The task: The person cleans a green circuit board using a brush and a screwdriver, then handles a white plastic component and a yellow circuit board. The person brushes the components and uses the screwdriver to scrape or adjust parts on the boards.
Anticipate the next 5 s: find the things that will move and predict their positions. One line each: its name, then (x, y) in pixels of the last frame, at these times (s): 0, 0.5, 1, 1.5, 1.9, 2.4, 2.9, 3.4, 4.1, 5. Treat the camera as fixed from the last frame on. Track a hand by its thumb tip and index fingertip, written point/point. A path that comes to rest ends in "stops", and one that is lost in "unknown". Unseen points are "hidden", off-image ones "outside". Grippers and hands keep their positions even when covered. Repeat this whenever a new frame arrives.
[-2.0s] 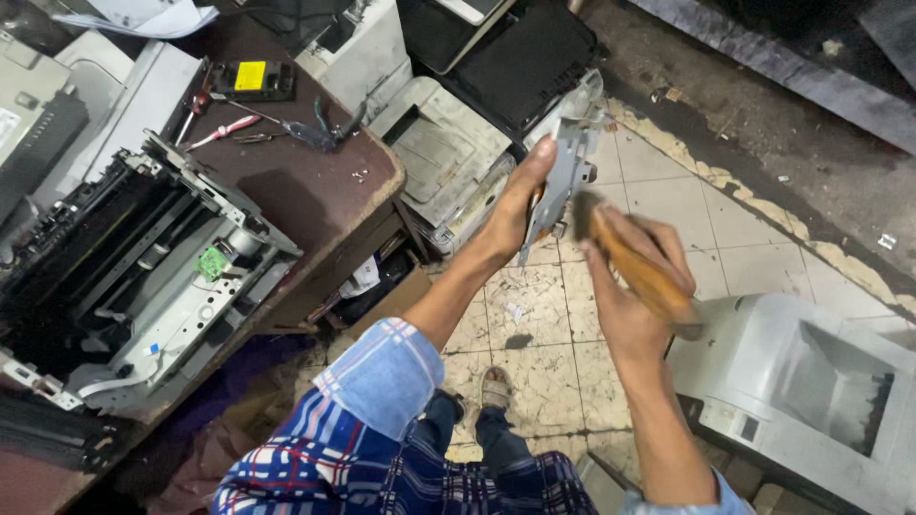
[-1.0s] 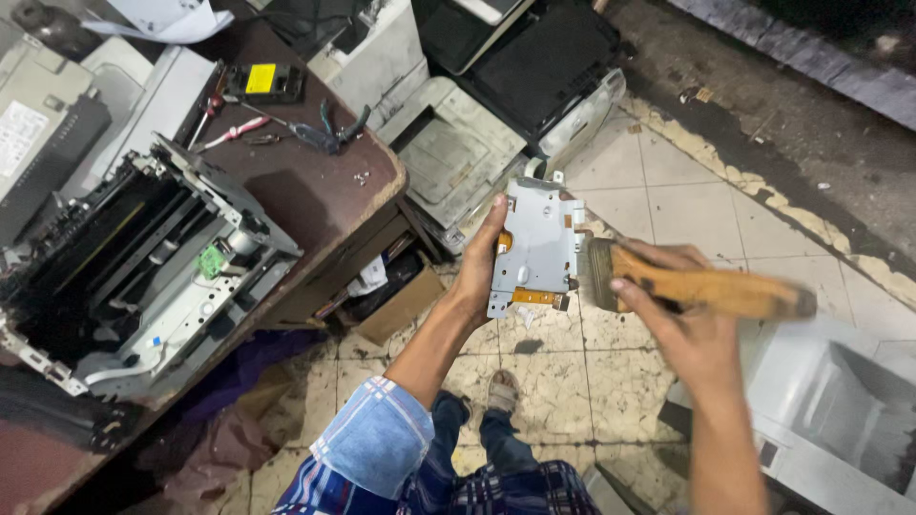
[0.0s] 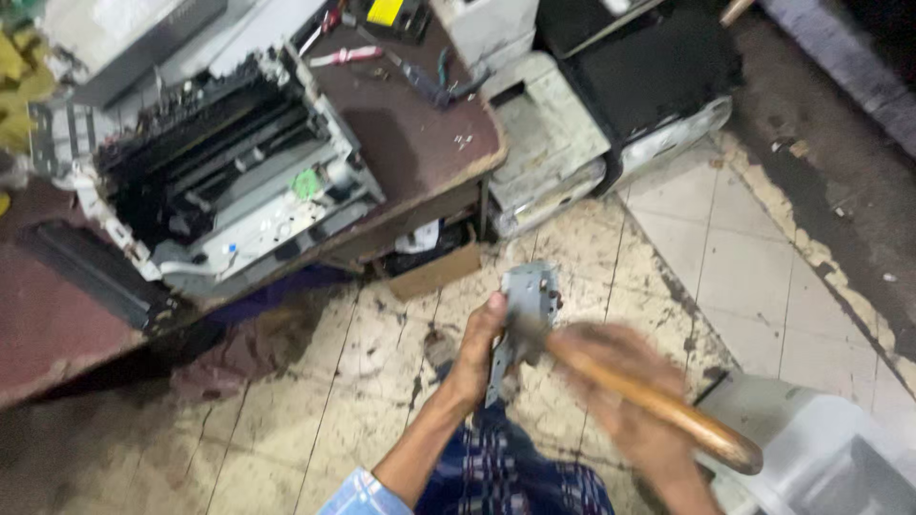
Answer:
green circuit board on metal bracket: (524, 315) (488, 272) (455, 241) (454, 247) (437, 261) (457, 276) (436, 272) (424, 241) (413, 271) (410, 284)
wooden-handled paintbrush: (623, 383) (553, 296) (425, 167) (479, 190) (512, 205) (541, 275) (471, 238) (399, 249) (300, 202) (141, 168)
left hand: (506, 295)/(537, 315) (511, 316)/(459, 216) (463, 272)/(464, 190) (468, 298)/(439, 192) (472, 314)/(400, 212) (471, 328)/(435, 227) (464, 317)/(470, 283) (408, 243)/(433, 217) (391, 262)/(423, 257) (398, 266)/(419, 273)
right hand: (563, 364)/(555, 335) (581, 309)/(597, 279) (557, 231)/(577, 194) (585, 219)/(612, 186) (642, 273)/(630, 264) (595, 320)/(594, 307) (530, 301)/(533, 284) (483, 287)/(492, 269) (466, 248)/(471, 221) (417, 191)/(391, 153)

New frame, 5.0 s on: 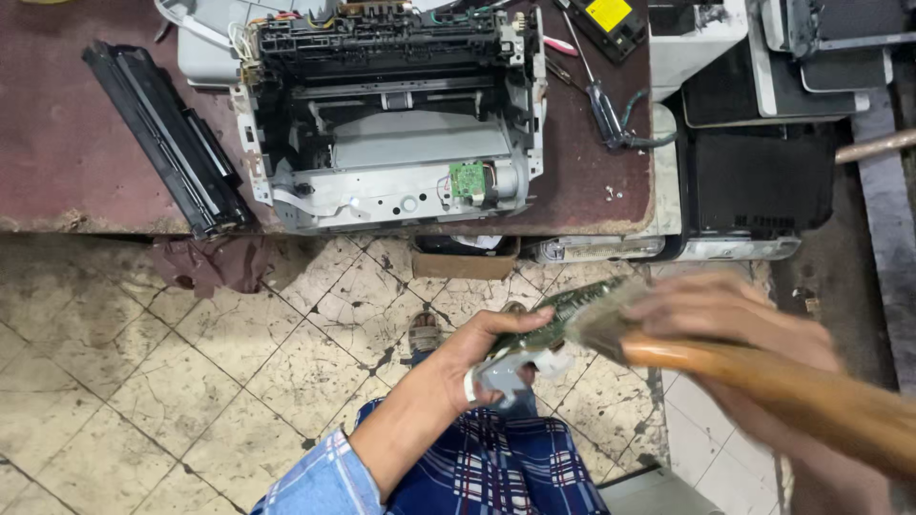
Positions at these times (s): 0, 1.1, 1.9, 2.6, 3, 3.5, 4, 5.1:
green circuit board on metal bracket: (541, 335) (556, 287) (600, 264) (597, 237) (587, 226) (573, 187) (632, 180) (664, 210)
wooden-handled paintbrush: (723, 365) (792, 376) (884, 376) (722, 181) (568, 131) stops
long screwdriver with dark translucent handle: (593, 86) (593, 86) (593, 86) (593, 86) (593, 86) (679, 66) (872, 204) (857, 240)
left hand: (540, 313)/(550, 325) (558, 298)/(511, 240) (608, 278)/(568, 213) (599, 239)/(605, 213) (528, 206)/(545, 169) (554, 165)/(537, 124) (598, 145)/(606, 116) (656, 169)/(621, 138)
right hand: (692, 316)/(704, 273) (654, 337)/(699, 305) (709, 341)/(763, 314) (654, 221)/(675, 185) (556, 162)/(556, 145) (707, 86)/(729, 67) outside outside

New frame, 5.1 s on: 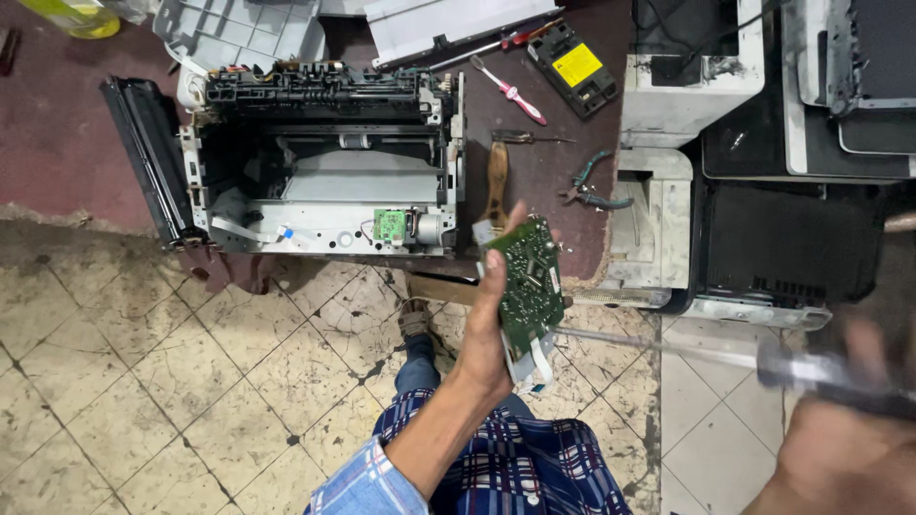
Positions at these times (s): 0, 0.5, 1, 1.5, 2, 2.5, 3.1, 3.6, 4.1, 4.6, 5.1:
green circuit board on metal bracket: (527, 293) (528, 283) (531, 276) (529, 275) (529, 271) (525, 261) (497, 274) (416, 290) (484, 312) (542, 335) (549, 334)
long screwdriver with dark translucent handle: (766, 363) (774, 324) (734, 281) (725, 268) (725, 252) (761, 223) (556, 275) (527, 187) (741, 198) (849, 357) (793, 354)
left hand: (490, 257)/(518, 207) (487, 242)/(515, 205) (480, 236)/(516, 206) (475, 232)/(518, 202) (474, 223)/(519, 196) (468, 218)/(515, 190) (453, 220)/(510, 202) (354, 258)/(400, 224) (440, 268)/(504, 241) (484, 268)/(575, 267) (497, 268)/(586, 261)
right hand: (912, 382)/(894, 383) (854, 297)/(870, 298) (698, 286)/(767, 226) (665, 271)/(727, 208) (641, 271)/(667, 243) (697, 225)/(674, 187) (549, 304)/(555, 291) (524, 207)/(535, 192) (745, 225)/(774, 176) outside/(885, 314) (911, 392)/(857, 355)

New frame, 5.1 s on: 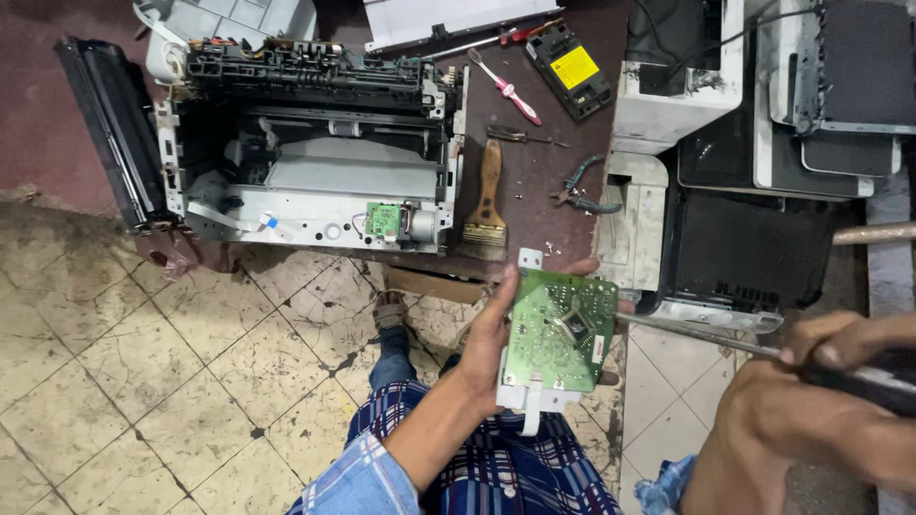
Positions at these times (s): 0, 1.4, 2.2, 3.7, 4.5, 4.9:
green circuit board on metal bracket: (560, 333) (538, 317) (550, 303) (525, 288) (515, 274) (516, 273)
long screwdriver with dark translucent handle: (794, 358) (794, 275) (803, 283) (645, 192) (545, 233) (543, 233)
left hand: (511, 265)/(597, 262) (482, 255)/(560, 246) (502, 237)/(577, 226) (473, 247)/(527, 239) (474, 237)/(510, 226) (477, 234)/(518, 228)
right hand: (903, 396)/(852, 360) (894, 304)/(823, 274) (724, 253)/(734, 237) (601, 210)/(614, 190) (533, 259)/(546, 253) (540, 257)/(548, 248)

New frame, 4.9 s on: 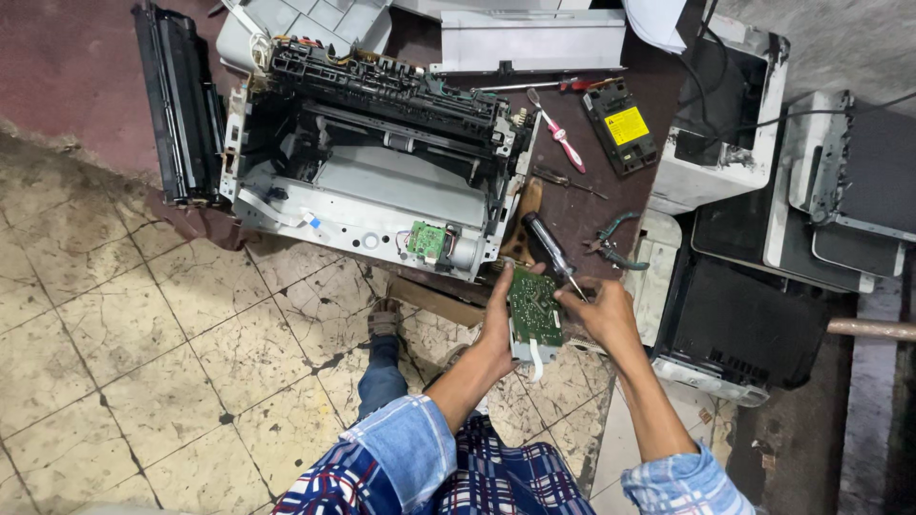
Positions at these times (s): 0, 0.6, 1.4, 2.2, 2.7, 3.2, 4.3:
green circuit board on metal bracket: (535, 310) (534, 317) (533, 329) (529, 335) (565, 384) (576, 397) (561, 375)
long screwdriver with dark translucent handle: (567, 275) (572, 289) (591, 286) (673, 287) (724, 415) (742, 400) (715, 364)
left hand: (505, 265)/(544, 266) (511, 272)/(559, 289) (509, 281)/(561, 297) (510, 281)/(557, 295) (549, 311)/(605, 343) (567, 327)/(615, 350) (538, 309)/(585, 341)
right hand: (560, 298)/(569, 290) (572, 313)/(565, 303) (579, 305)/(583, 289) (664, 258)/(659, 272) (880, 432)/(877, 393) (885, 460)/(865, 413) outside/(853, 412)

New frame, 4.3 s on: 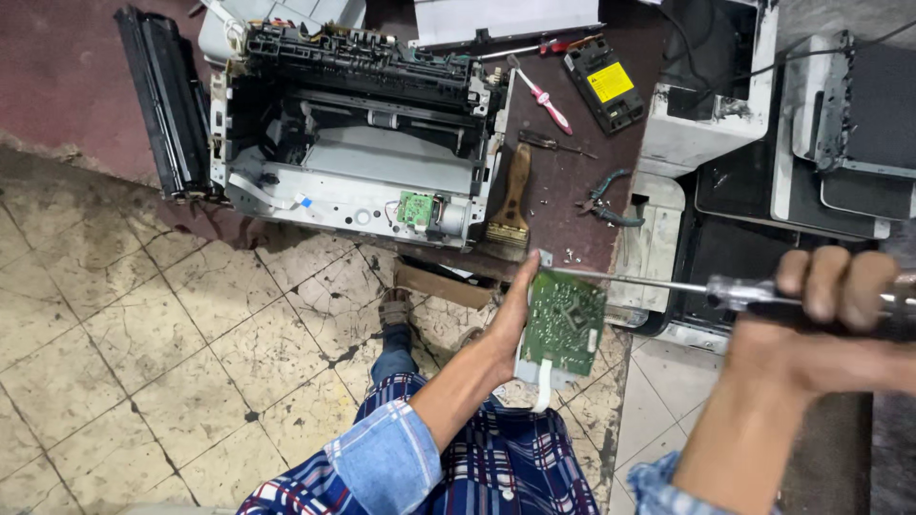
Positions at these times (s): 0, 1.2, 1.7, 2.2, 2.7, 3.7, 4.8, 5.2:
green circuit board on metal bracket: (563, 325) (565, 311) (568, 301) (563, 295) (553, 281) (481, 354) (424, 405) (446, 407)
long screwdriver with dark translucent handle: (713, 290) (713, 245) (724, 231) (714, 198) (701, 174) (594, 193) (585, 241) hidden
left hand: (533, 261)/(585, 290) (568, 314)/(582, 268) (569, 305)/(586, 256) (569, 293)/(581, 251) (556, 278)/(561, 241) (469, 349)/(494, 333) (406, 395)/(428, 383) (427, 397)/(439, 389)
right hand: outside/(856, 316) (687, 238)/(765, 198) (664, 222)/(693, 198) (661, 190)/(680, 173) (658, 174)/(662, 164) (589, 209)/(579, 202) (474, 359)/(473, 348) (473, 337)/(474, 328)

